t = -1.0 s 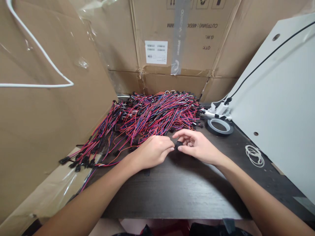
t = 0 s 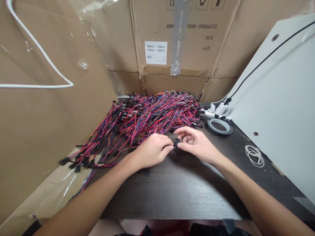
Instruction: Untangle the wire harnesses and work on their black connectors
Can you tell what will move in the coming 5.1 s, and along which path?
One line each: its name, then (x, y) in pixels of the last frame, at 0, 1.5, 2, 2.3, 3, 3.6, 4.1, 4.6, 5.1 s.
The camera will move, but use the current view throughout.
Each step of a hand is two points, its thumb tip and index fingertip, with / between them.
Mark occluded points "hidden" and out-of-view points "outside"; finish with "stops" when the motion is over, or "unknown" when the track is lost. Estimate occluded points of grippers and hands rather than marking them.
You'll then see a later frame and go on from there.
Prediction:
small piece of black tape: (177, 142) (176, 139) (176, 137) (175, 139) (175, 142) (174, 148) (175, 149) (176, 145) (175, 143)
left hand: (173, 147)/(173, 151) (172, 143)/(172, 148) (173, 143)/(172, 148) (173, 142)/(173, 147) (172, 142)/(176, 144) (174, 145)/(174, 148) (174, 146)/(172, 148) (175, 143)/(173, 145) (171, 143)/(174, 142)
right hand: (179, 146)/(174, 136) (177, 145)/(183, 140) (177, 144)/(182, 143) (177, 144)/(177, 143) (176, 143)/(176, 145) (178, 145)/(176, 146) (180, 148)/(173, 144) (180, 144)/(178, 147) (180, 142)/(179, 145)

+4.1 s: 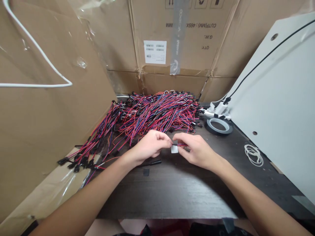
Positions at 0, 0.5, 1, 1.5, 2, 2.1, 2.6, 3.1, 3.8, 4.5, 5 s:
small piece of black tape: (174, 149) (175, 144) (175, 143) (175, 142) (175, 142) (176, 142) (176, 143) (176, 142) stops
right hand: (179, 147)/(173, 143) (180, 143)/(177, 146) (180, 141)/(178, 145) (181, 142)/(177, 146) (179, 141)/(178, 145) (179, 141)/(179, 145) (177, 143)/(179, 145) (176, 142)/(178, 145) (175, 147)/(178, 150) (176, 141)/(178, 143) (176, 145)/(177, 144)

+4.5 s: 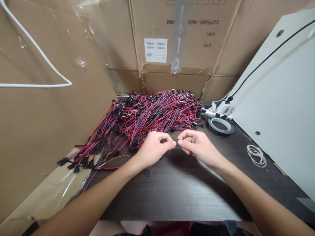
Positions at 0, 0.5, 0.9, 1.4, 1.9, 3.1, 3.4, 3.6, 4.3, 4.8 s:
right hand: (177, 142)/(179, 143) (178, 146)/(179, 145) (178, 146)/(176, 146) (179, 145)/(176, 145) (179, 146)/(177, 146) (180, 151)/(178, 148) (180, 147)/(177, 150) (179, 147)/(178, 150) (178, 143)/(181, 146) (177, 142)/(180, 147)

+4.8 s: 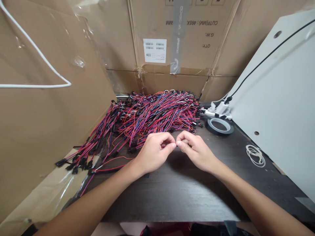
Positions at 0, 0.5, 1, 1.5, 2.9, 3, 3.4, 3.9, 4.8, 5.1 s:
red, blue and orange wire harness with black sleeve: (176, 144) (175, 144) (172, 147) (172, 147) (175, 145) (175, 146) (176, 150) (175, 149) (174, 150) (175, 146)
small piece of black tape: (176, 144) (175, 144) (172, 147) (172, 147) (175, 145) (175, 146) (176, 150) (175, 149) (174, 150) (175, 146)
left hand: (175, 144)/(175, 149) (175, 143)/(172, 146) (172, 145)/(170, 147) (172, 145)/(169, 147) (173, 145)/(174, 149) (172, 146)/(173, 151) (177, 151)/(173, 155) (176, 151)/(172, 155) (175, 150)/(173, 158) (176, 145)/(172, 153)
right hand: (177, 142)/(180, 148) (176, 147)/(180, 147) (175, 149)/(173, 149) (175, 147)/(174, 149) (177, 146)/(176, 149) (177, 147)/(177, 150) (181, 153)/(177, 154) (178, 150)/(174, 151) (178, 152)/(175, 156) (178, 150)/(179, 156)

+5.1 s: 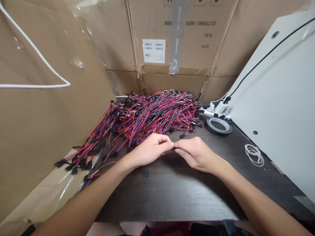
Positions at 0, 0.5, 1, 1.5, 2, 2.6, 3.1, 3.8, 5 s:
right hand: (177, 150)/(179, 155) (176, 147)/(182, 155) (174, 148)/(178, 154) (176, 149)/(173, 151) (176, 149)/(175, 153) (179, 148)/(176, 153) (175, 149)/(172, 152) (175, 148)/(173, 152) (174, 148)/(174, 155)

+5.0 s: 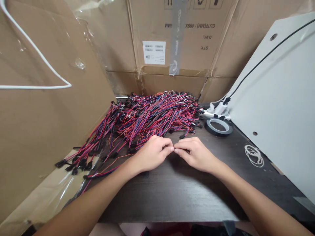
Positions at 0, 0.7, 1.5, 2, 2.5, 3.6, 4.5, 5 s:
red, blue and orange wire harness with black sleeve: (174, 149) (174, 150) (177, 141) (175, 145) (174, 147) (174, 149) (174, 154) (176, 150)
left hand: (173, 148)/(172, 154) (172, 149)/(172, 155) (170, 142)/(172, 148) (171, 145)/(172, 151) (170, 147)/(171, 152) (170, 148)/(171, 152) (172, 153)/(171, 157) (172, 153)/(168, 157)
right hand: (175, 148)/(175, 156) (174, 149)/(174, 156) (193, 137)/(190, 142) (180, 146)/(177, 149) (179, 147)/(176, 151) (178, 149)/(176, 152) (174, 153)/(174, 160) (184, 149)/(187, 154)

